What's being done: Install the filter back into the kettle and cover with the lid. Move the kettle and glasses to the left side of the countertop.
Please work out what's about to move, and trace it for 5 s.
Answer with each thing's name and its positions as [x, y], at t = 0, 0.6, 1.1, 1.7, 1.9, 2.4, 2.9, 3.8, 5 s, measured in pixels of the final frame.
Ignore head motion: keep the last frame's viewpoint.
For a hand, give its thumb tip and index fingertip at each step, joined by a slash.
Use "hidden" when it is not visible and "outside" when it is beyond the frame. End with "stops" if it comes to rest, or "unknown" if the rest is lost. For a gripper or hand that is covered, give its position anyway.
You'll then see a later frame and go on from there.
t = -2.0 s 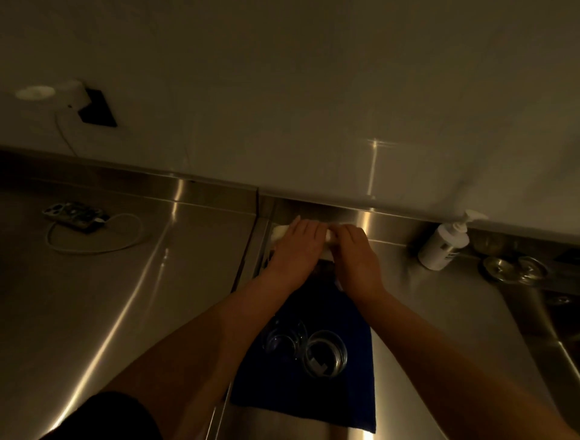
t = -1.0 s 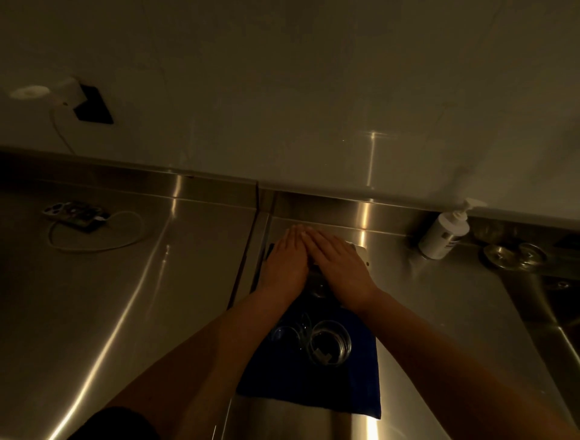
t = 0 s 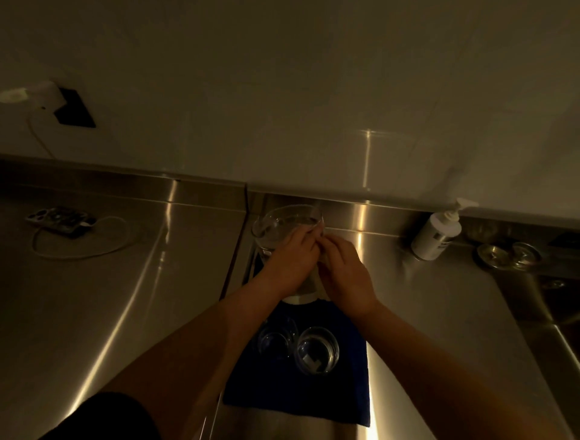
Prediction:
glass kettle with cream handle: [295, 252] [310, 263] [310, 263] [310, 263] [310, 263] [308, 263] [309, 267] [240, 259] outside
pair of clear drinking glasses: [299, 346] [299, 346] [299, 346] [299, 346] [299, 346] [295, 341] [298, 342] [216, 338] outside
left hand: [301, 274]/[317, 240] [318, 280]/[326, 247] [321, 318]/[322, 281] [303, 367]/[307, 347] [300, 380]/[304, 363] [294, 396]/[293, 381] [302, 399]/[299, 376] [230, 368]/[223, 353] outside
right hand: [320, 265]/[319, 235] [344, 293]/[330, 250] [335, 303]/[327, 265] [347, 308]/[326, 270] [347, 308]/[325, 270] [347, 309]/[327, 273] [339, 303]/[327, 281] [266, 296]/[251, 283] outside

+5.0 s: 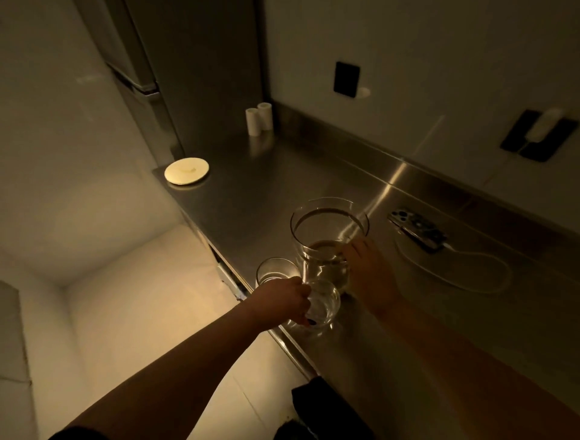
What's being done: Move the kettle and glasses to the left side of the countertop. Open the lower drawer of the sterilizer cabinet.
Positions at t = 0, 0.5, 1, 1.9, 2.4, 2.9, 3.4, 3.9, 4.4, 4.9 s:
glass kettle with cream handle: [328, 243] [277, 191] [249, 160] [245, 151] [245, 157] stops
pair of clear drinking glasses: [299, 294] [246, 222] [215, 186] [216, 185] [218, 189] stops
steel-framed glass sterilizer cabinet door: [150, 127] [150, 127] [150, 127] [150, 127] [150, 127] [150, 127] [150, 127] [139, 135] [137, 133] [106, 135]
left hand: [299, 323]/[298, 311] [247, 249]/[243, 239] [213, 198]/[209, 195] [214, 187]/[217, 181] [190, 157]/[199, 148] [131, 124]/[139, 110] [125, 97]/[130, 83] [120, 95]/[127, 80] [118, 96]/[127, 81] [78, 96]/[86, 81]
right hand: [345, 267]/[339, 252] [289, 204]/[277, 189] [248, 169]/[241, 155] [237, 159]/[234, 146] [203, 144]/[206, 132] [131, 115]/[133, 101] [124, 99]/[126, 85] [120, 104]/[127, 88] [115, 95]/[123, 81] [87, 98]/[93, 87]

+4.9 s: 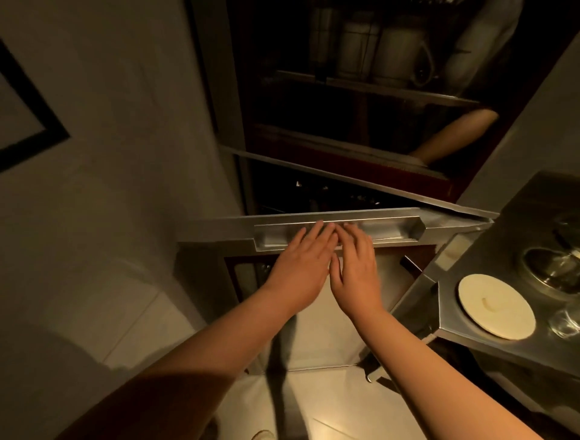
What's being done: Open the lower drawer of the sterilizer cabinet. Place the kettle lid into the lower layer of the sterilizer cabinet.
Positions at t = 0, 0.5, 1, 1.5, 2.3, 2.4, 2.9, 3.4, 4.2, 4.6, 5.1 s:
glass kettle with cream handle: [556, 256] [556, 256] [556, 256] [556, 256] [556, 256] [556, 256] [556, 256] [556, 256] [556, 256] [556, 256] [560, 242]
round cream kettle lid: [496, 307] [496, 307] [496, 307] [496, 307] [496, 307] [496, 307] [496, 307] [496, 307] [499, 303] [502, 282] [505, 271]
steel-framed glass sterilizer cabinet door: [322, 295] [323, 346] [369, 394] [421, 436] [424, 379] [428, 379] [424, 313] stops
left hand: [331, 258]/[337, 223] [362, 287]/[373, 247] [411, 340]/[440, 303] [483, 388]/[522, 346] [508, 294]/[550, 290] [517, 289]/[559, 285] [541, 285]/[571, 279] [513, 304]/[556, 303] [491, 299]/[521, 312] [506, 279]/[519, 281] [507, 276]/[525, 266]
right hand: [334, 254]/[337, 227] [366, 287]/[369, 255] [419, 340]/[424, 302] [482, 376]/[493, 337] [489, 295]/[492, 272] [490, 292]/[492, 271] [533, 303]/[550, 278] outside outside outside outside

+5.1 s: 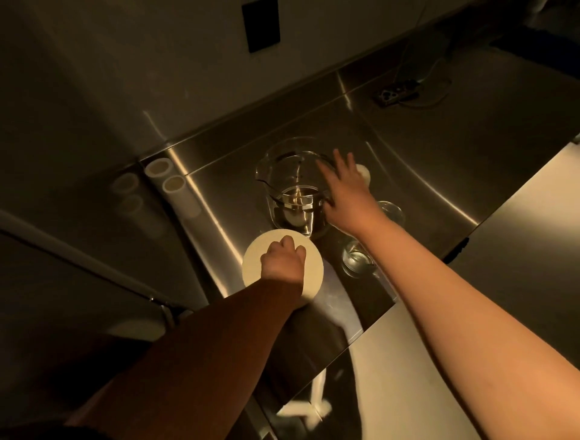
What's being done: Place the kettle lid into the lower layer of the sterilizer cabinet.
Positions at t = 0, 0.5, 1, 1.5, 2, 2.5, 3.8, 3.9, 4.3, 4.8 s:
glass kettle with cream handle: [297, 185] [294, 181] [295, 179] [290, 178] [291, 180] [298, 147] outside outside outside outside
round cream kettle lid: [283, 269] [282, 263] [284, 261] [285, 263] [286, 261] [283, 248] hidden hidden hidden outside
left hand: [288, 272]/[292, 243] [286, 266]/[290, 238] [289, 270]/[292, 237] [289, 274]/[293, 238] [290, 272]/[292, 237] [285, 272]/[291, 218] unknown
right hand: [323, 203]/[318, 157] [299, 198]/[319, 156] [306, 195]/[326, 164] [329, 203]/[305, 174] [328, 205]/[307, 186] [335, 175]/[316, 153] unknown

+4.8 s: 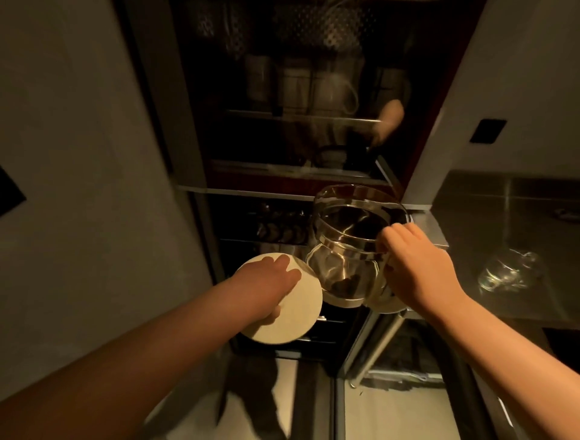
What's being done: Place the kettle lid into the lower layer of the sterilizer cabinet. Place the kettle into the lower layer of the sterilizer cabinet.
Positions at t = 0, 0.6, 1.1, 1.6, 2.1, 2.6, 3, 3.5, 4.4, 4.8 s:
glass kettle with cream handle: [353, 247] [330, 250] [313, 261] [307, 257] [307, 258] [305, 257] [304, 257] [300, 258] [295, 260] [297, 262]
round cream kettle lid: [276, 298] [258, 255] [255, 243] [255, 239] [261, 236] [260, 230] [261, 227] [262, 224] [257, 220] [257, 220]
left hand: [276, 304]/[293, 276] [257, 264]/[275, 243] [252, 253]/[268, 232] [252, 252]/[263, 235] [264, 250]/[267, 241] [275, 249]/[271, 242] [259, 268]/[273, 241] [266, 265]/[268, 239] [258, 263]/[265, 240] [267, 244]/[268, 216]
right hand: [395, 264]/[382, 252] [367, 281]/[356, 259] [344, 295]/[334, 267] [335, 283]/[325, 260] [332, 287]/[322, 261] [332, 280]/[323, 260] [331, 280]/[321, 260] [326, 283]/[316, 261] [319, 284]/[311, 263] [325, 284]/[315, 265]

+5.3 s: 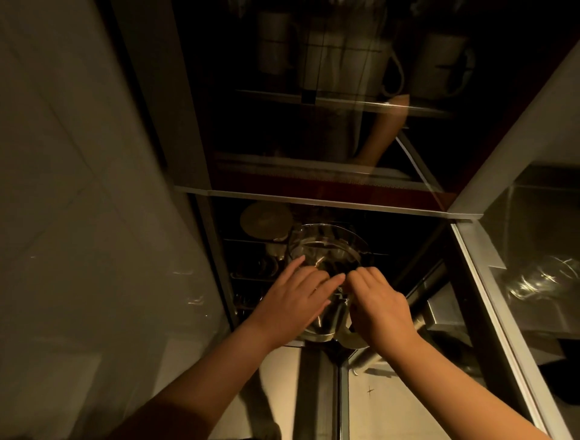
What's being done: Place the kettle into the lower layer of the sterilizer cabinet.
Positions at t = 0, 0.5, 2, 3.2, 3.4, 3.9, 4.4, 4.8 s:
glass kettle with cream handle: [322, 281] [338, 278] [323, 300] [316, 320] [317, 306] [326, 286] [332, 263] [336, 258]
left hand: [326, 303]/[337, 272] [355, 284]/[363, 260] [328, 302]/[332, 265] [340, 286]/[369, 269] [348, 282]/[366, 272] [346, 258]/[354, 234] [352, 260]/[367, 239] [356, 260]/[371, 244]
right hand: [356, 309]/[344, 288] [378, 298]/[370, 256] [332, 336]/[328, 301] [338, 313]/[367, 279] [333, 315]/[370, 250] [341, 301]/[361, 232] [341, 290]/[368, 241] [343, 280]/[353, 256]

